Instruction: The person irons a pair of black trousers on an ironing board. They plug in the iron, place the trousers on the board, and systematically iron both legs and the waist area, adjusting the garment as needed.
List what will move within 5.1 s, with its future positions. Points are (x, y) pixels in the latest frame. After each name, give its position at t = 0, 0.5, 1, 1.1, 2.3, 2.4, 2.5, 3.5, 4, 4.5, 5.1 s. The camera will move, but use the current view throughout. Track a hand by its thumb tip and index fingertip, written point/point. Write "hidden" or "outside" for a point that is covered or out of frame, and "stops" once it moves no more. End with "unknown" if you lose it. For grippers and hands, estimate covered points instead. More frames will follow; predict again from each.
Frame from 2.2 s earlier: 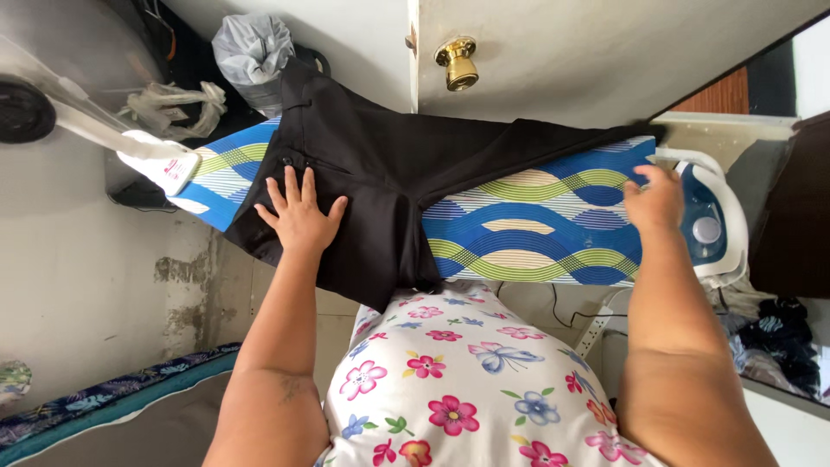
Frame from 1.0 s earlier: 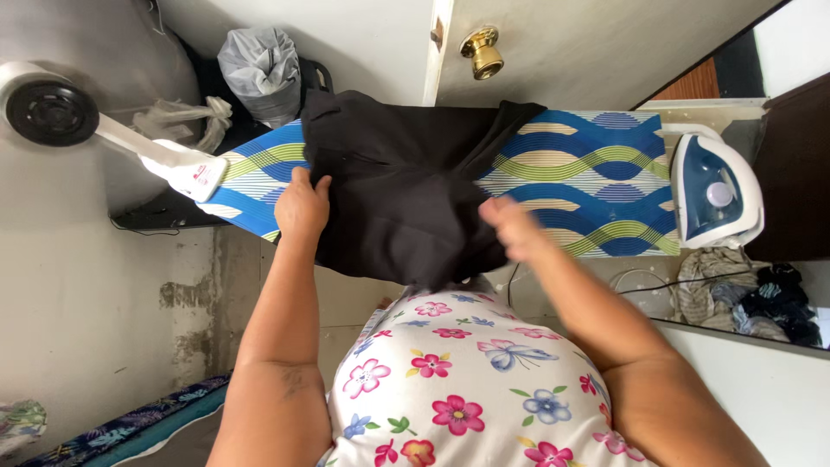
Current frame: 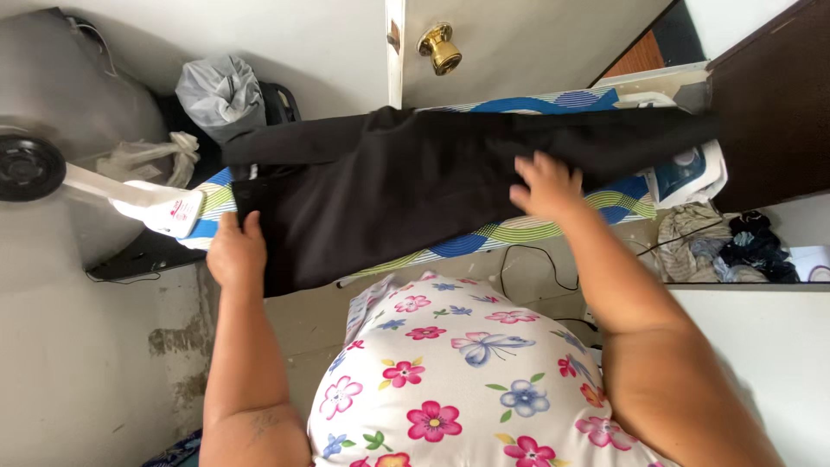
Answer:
blue and white iron: (687, 169) (687, 169) (687, 169) (687, 169) (688, 166) (702, 145) (698, 133) (608, 175) (625, 175) (636, 174) (647, 177)
left hand: (256, 213)/(237, 223) (246, 265)/(218, 268) (403, 196)/(396, 182) (443, 196)/(427, 168) (449, 205)/(414, 170) stops
right hand: (514, 192)/(519, 159) (527, 219)/(533, 189) (568, 187)/(575, 173) (605, 165)/(619, 151) (696, 169)/(725, 136) (706, 162)/(737, 126) (704, 158)/(733, 120) (622, 182)/(628, 143) (639, 181)/(648, 141) (651, 181)/(664, 141) (661, 185)/(677, 146)

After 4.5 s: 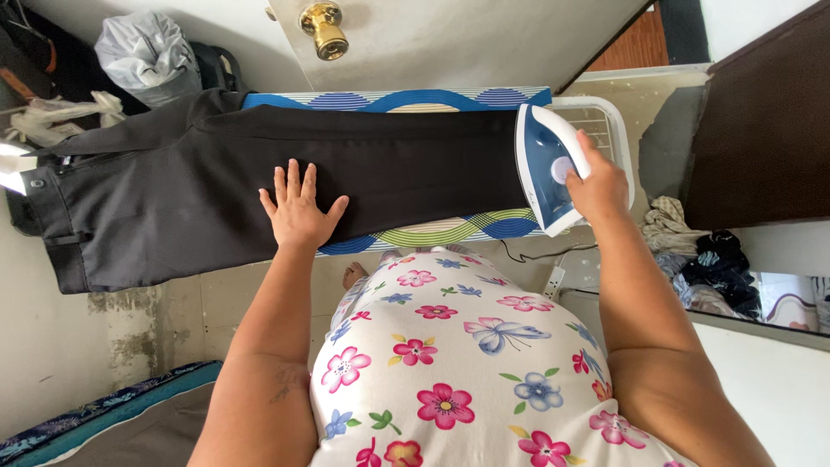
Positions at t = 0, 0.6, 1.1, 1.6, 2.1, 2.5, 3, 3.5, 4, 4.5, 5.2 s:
blue and white iron: (552, 169) (563, 173) (562, 173) (558, 173) (551, 169) (543, 182) (534, 169) (537, 165) (521, 178) (505, 162) (475, 171)
right hand: (568, 176)/(581, 132) (577, 182)/(594, 138) (575, 182)/(593, 139) (576, 182)/(588, 136) (569, 180)/(579, 132) (566, 193)/(567, 148) (553, 179)/(560, 132) (550, 175)/(564, 127) (542, 188)/(539, 145) (521, 174)/(527, 125) (498, 176)/(488, 133)

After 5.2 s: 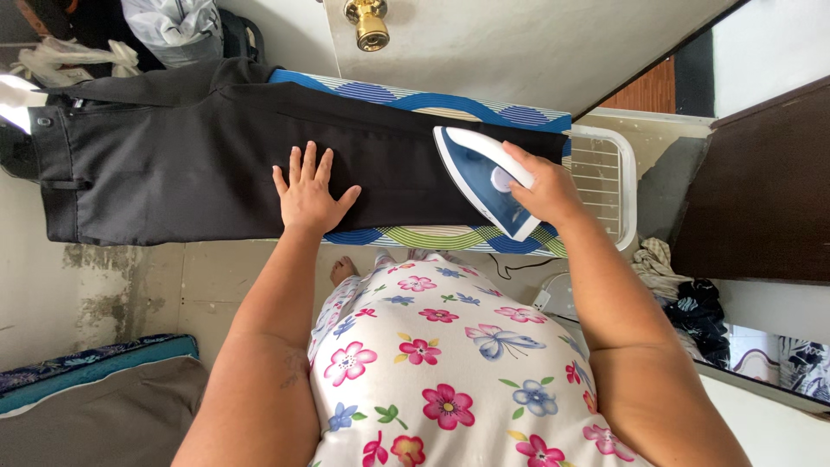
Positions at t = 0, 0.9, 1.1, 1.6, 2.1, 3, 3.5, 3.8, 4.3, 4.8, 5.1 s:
black trousers: (285, 162) (285, 162) (285, 162) (285, 162) (285, 162) (285, 162) (285, 162) (285, 162) (285, 162) (285, 162) (278, 133)
blue and white iron: (489, 179) (462, 175) (455, 173) (434, 169) (415, 163) (357, 154) (347, 142) (346, 145) (344, 132) (342, 146) (347, 148)
left hand: (358, 191)/(327, 150) (358, 189)/(327, 149) (358, 190)/(327, 150) (357, 190)/(325, 150) (353, 190)/(323, 150) (282, 164)/(247, 132) (277, 167)/(246, 131) (277, 163)/(245, 128) (299, 165)/(271, 126) (236, 159)/(209, 121) (165, 161)/(134, 135)
right hand: (511, 186)/(506, 144) (485, 182)/(474, 140) (475, 180)/(467, 137) (457, 176)/(441, 134) (435, 171)/(427, 123) (381, 159)/(359, 113) (367, 151)/(353, 96) (367, 152)/(350, 100) (363, 142)/(356, 88) (369, 155)/(351, 110) (374, 157)/(356, 115)

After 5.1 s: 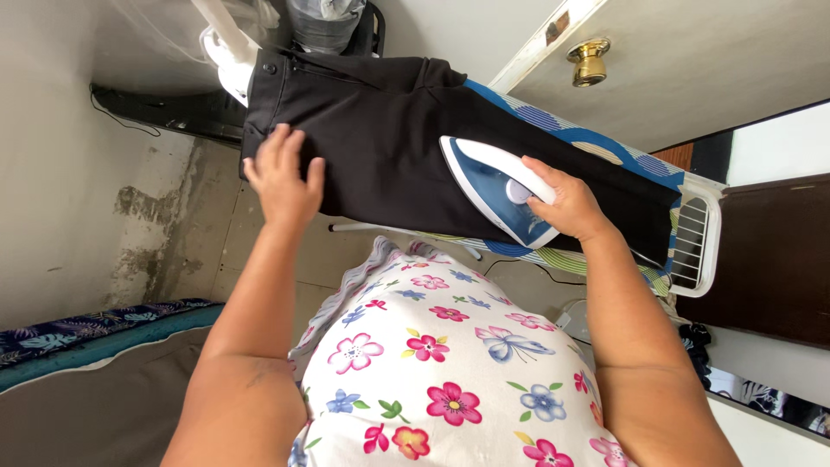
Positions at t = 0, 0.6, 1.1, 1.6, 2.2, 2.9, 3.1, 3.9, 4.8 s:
black trousers: (436, 160) (445, 167) (445, 170) (447, 171) (442, 171) (443, 172) (442, 173) (449, 186) (449, 186)
blue and white iron: (503, 188) (498, 204) (474, 214) (455, 215) (433, 213) (420, 197) (417, 193) (403, 194) (494, 203)
left hand: (321, 165)/(301, 137) (274, 162)/(276, 164) (270, 154)/(270, 160) (269, 153)/(273, 159) (265, 151)/(270, 157) (265, 152)/(270, 157) (264, 151)/(270, 153) (269, 153)/(229, 143) (459, 200)/(445, 155)
right hand: (529, 203)/(524, 160) (527, 221)/(518, 179) (506, 229)/(490, 190) (490, 229)/(471, 192) (470, 225)/(448, 189) (456, 208)/(440, 168) (451, 203)/(437, 160) (441, 207)/(415, 166) (515, 218)/(514, 172)

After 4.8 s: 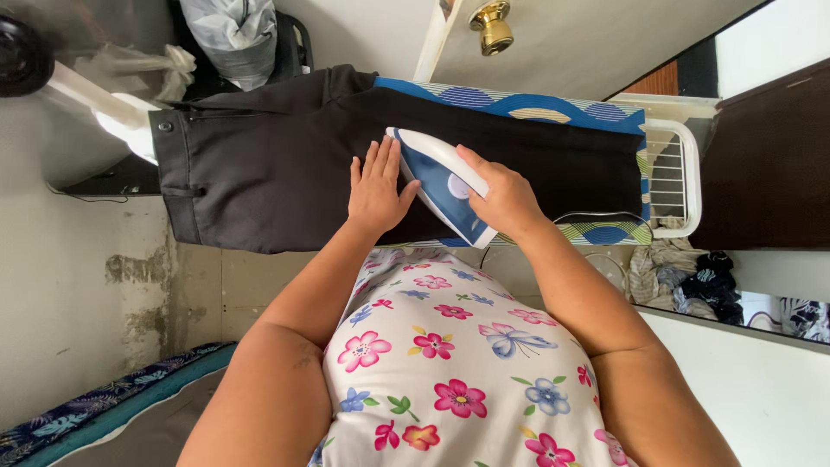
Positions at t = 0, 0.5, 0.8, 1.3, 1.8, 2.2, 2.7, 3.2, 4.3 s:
blue and white iron: (446, 183) (482, 174) (504, 175) (534, 183) (555, 189) (564, 189) (579, 187) (586, 189) (602, 203)
left hand: (416, 185)/(394, 141) (419, 192)/(400, 149) (421, 191)/(400, 150) (460, 205)/(440, 157) (471, 203)/(451, 158) (475, 205)/(454, 159) (462, 210)/(440, 163) (452, 215)/(429, 168) (455, 216)/(432, 170)
right hand: (471, 194)/(460, 148) (503, 186)/(504, 137) (522, 187)/(529, 136) (550, 196)/(561, 147) (570, 201)/(584, 153) (579, 202)/(594, 155) (593, 200)/(613, 153) (601, 203)/(619, 157) (617, 216)/(636, 170)

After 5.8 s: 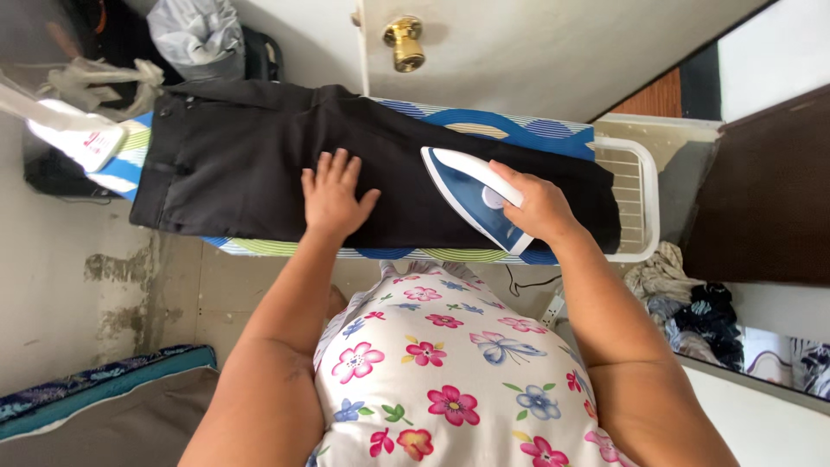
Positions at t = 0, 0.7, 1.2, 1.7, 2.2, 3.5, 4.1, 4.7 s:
black trousers: (357, 173) (341, 140) stops
blue and white iron: (481, 195) (418, 153) (395, 135) (370, 128) (330, 125) (256, 114) (225, 107) (208, 105)
left hand: (375, 193)/(354, 157) (296, 165)/(262, 130) (278, 161)/(241, 128) (269, 156)/(229, 123) (264, 158)/(224, 125) (262, 161)/(222, 125) (264, 163)/(217, 129) (261, 164)/(201, 130)
right hand: (506, 205)/(493, 162) (442, 158)/(426, 113) (420, 140)/(399, 96) (399, 133)/(373, 90) (359, 126)/(329, 85) (288, 112)/(251, 67) (257, 105)/(213, 61) (241, 99)/(193, 58)

